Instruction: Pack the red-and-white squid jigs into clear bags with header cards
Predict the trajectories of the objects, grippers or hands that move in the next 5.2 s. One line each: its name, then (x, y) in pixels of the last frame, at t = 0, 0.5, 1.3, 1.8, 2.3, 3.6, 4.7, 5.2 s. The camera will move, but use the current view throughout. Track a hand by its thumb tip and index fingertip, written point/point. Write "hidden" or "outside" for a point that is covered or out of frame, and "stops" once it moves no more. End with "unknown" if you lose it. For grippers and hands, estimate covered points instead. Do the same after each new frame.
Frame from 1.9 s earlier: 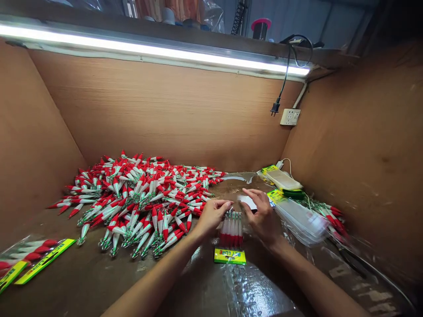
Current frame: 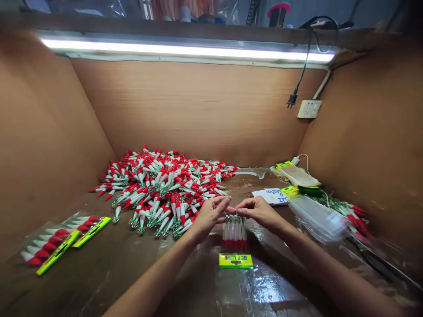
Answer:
clear lure bag with yellow header card: (235, 238) (227, 247) (235, 254) (235, 255) (238, 254) hidden hidden hidden
white cardboard sleeve with blue lettering: (270, 196) (270, 196) (270, 196) (270, 196) (270, 196) (257, 192) (232, 232) (233, 232)
left hand: (232, 201)/(234, 200) (227, 212)/(226, 217) (230, 234)/(230, 219) (229, 237)/(232, 225) (240, 270)/(241, 219) unknown
right hand: (235, 210)/(233, 212) (234, 215)/(235, 219) (234, 224)/(232, 222) (246, 231)/(235, 230) (261, 225)/(249, 219) (261, 193)/(259, 192) (169, 177)/(168, 178) (210, 180)/(210, 182)

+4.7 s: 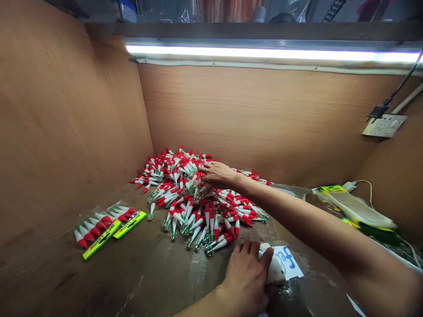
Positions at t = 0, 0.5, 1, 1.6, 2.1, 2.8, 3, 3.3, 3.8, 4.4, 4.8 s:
red-and-white squid jig: hidden hidden (299, 222) (308, 249) (288, 268) (290, 269) (290, 269) (291, 271) hidden hidden hidden
red-and-white squid jig: hidden hidden (288, 228) (288, 228) (288, 228) (293, 224) (298, 235) (292, 250) (288, 265) hidden hidden
left hand: (280, 293)/(273, 249) (282, 291)/(276, 252) (280, 287)/(279, 253) (272, 278)/(274, 236) (275, 283)/(275, 237) (279, 281)/(278, 238) (278, 282)/(277, 238) (278, 284)/(278, 239) (276, 286)/(276, 238) (278, 295)/(275, 240) (283, 300)/(276, 245)
right hand: (207, 181)/(206, 182) (255, 194)/(255, 196) (296, 231)/(294, 229) (319, 257)/(308, 255) (290, 273)/(289, 278) (294, 228)/(295, 227) (306, 237)/(299, 232) (298, 257)/(289, 246) (286, 258)/(284, 259) (265, 216)/(262, 219) (206, 177)/(205, 178)

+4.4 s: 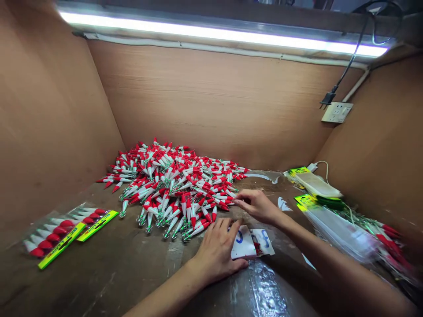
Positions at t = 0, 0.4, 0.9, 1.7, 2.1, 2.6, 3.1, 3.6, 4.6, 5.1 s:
red-and-white squid jig: hidden (180, 166) (197, 162) (257, 229) (255, 233) hidden hidden hidden hidden hidden
red-and-white squid jig: hidden hidden hidden hidden hidden (185, 176) (207, 163) (260, 227) hidden hidden
left hand: (246, 266)/(245, 221) (249, 270)/(245, 225) (254, 280)/(249, 226) (236, 260)/(241, 221) (240, 266)/(243, 222) (253, 275)/(247, 226) (252, 276)/(244, 224) (236, 256)/(234, 226) (249, 259)/(242, 219) (250, 260)/(242, 220)
right hand: (236, 201)/(234, 204) (180, 170)/(180, 171) (198, 164)/(199, 164) (264, 231)/(260, 231) (257, 229)/(251, 230) (185, 180)/(192, 180) (208, 169)/(204, 175) (269, 228)/(266, 229) (195, 169)/(196, 171) (189, 168)/(192, 169)

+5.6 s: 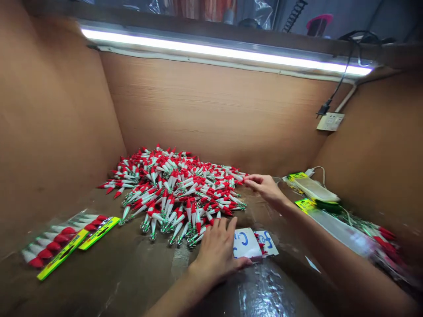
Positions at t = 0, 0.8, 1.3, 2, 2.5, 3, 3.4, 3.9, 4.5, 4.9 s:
clear lure bag with yellow header card: hidden (342, 228) (342, 228) (340, 222) (333, 225) (244, 261) (252, 261) (252, 257) (244, 258) (244, 264)
white cardboard sleeve with blue lettering: (251, 244) (256, 242) (260, 245) (264, 244) (265, 245) (262, 246) (262, 246) (262, 246) (273, 266) (296, 261)
red-and-white squid jig: (239, 178) (262, 230) (263, 233) hidden hidden hidden hidden hidden hidden hidden
left hand: (251, 263)/(239, 220) (245, 261)/(243, 227) (247, 261)/(248, 229) (250, 247)/(250, 221) (256, 241)/(252, 220) (248, 229)/(243, 235) (256, 235)/(246, 246) (253, 234)/(244, 247) (246, 229)/(235, 235) (249, 237)/(241, 248)
right hand: (245, 181)/(243, 182) (265, 229)/(264, 231) (264, 233)/(260, 233) (316, 218)/(319, 217) (316, 204)/(312, 203) (266, 250)/(256, 235) (268, 226)/(266, 228) (280, 228)/(262, 209) (288, 290)/(254, 256) (298, 308)/(297, 295)

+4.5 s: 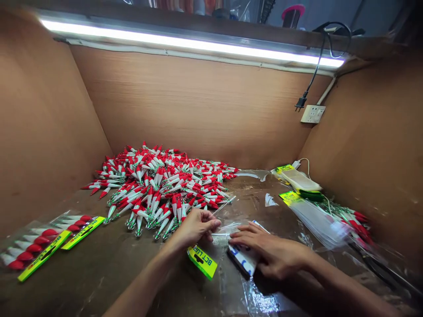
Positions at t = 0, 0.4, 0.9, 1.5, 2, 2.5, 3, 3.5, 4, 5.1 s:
clear lure bag with yellow header card: (211, 247) (214, 252) (218, 261) (211, 271) (223, 264) (227, 265) (216, 264) (215, 265) (215, 266) (213, 269)
white cardboard sleeve with blue lettering: (246, 253) (269, 246) (275, 243) (257, 253) (263, 253) (267, 248) (264, 245) (262, 248) (261, 252) (261, 257)
left hand: (224, 220)/(216, 227) (227, 228)/(221, 238) (229, 244)/(221, 251) (228, 249)/(229, 234) (246, 239)/(244, 239) (239, 242)/(240, 242) (238, 240)/(240, 243) (241, 242)/(242, 245) (245, 240)/(241, 245) (248, 243)/(244, 248)
right hand: (261, 273)/(231, 245) (270, 288)/(271, 277) (287, 258)/(276, 222) (276, 268)/(255, 227) (278, 269)/(257, 228) (282, 263)/(261, 227) (280, 258)/(258, 231) (277, 262)/(255, 233) (278, 267)/(254, 238) (278, 277)/(256, 241)

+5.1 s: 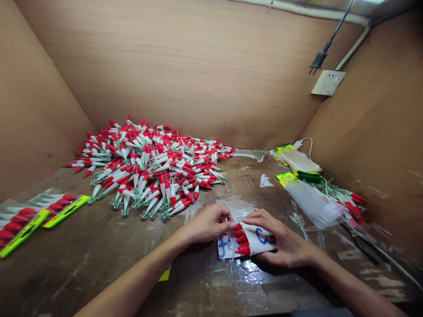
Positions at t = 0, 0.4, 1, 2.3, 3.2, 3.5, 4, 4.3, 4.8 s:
clear lure bag with yellow header card: (193, 255) (196, 252) (195, 256) (204, 232) (198, 232) (210, 221) (209, 224) (209, 222) (214, 230)
white cardboard sleeve with blue lettering: (249, 240) (242, 241) (240, 242) (248, 239) (204, 206) (212, 198) (206, 189) (216, 167) (258, 194)
left hand: (237, 225)/(232, 229) (236, 225)/(234, 228) (228, 233)/(217, 230) (249, 274)/(246, 215) (209, 239)/(231, 202) (222, 232)/(231, 210) (226, 219)/(226, 202) (224, 219)/(226, 196) (215, 219)/(227, 191)
right hand: (264, 257)/(245, 223) (256, 262)/(239, 226) (255, 263)/(238, 238) (254, 265)/(242, 233) (214, 207)/(206, 199) (213, 189)/(207, 180) (202, 176)/(201, 155) (219, 156)/(223, 133) (249, 176)/(250, 167)

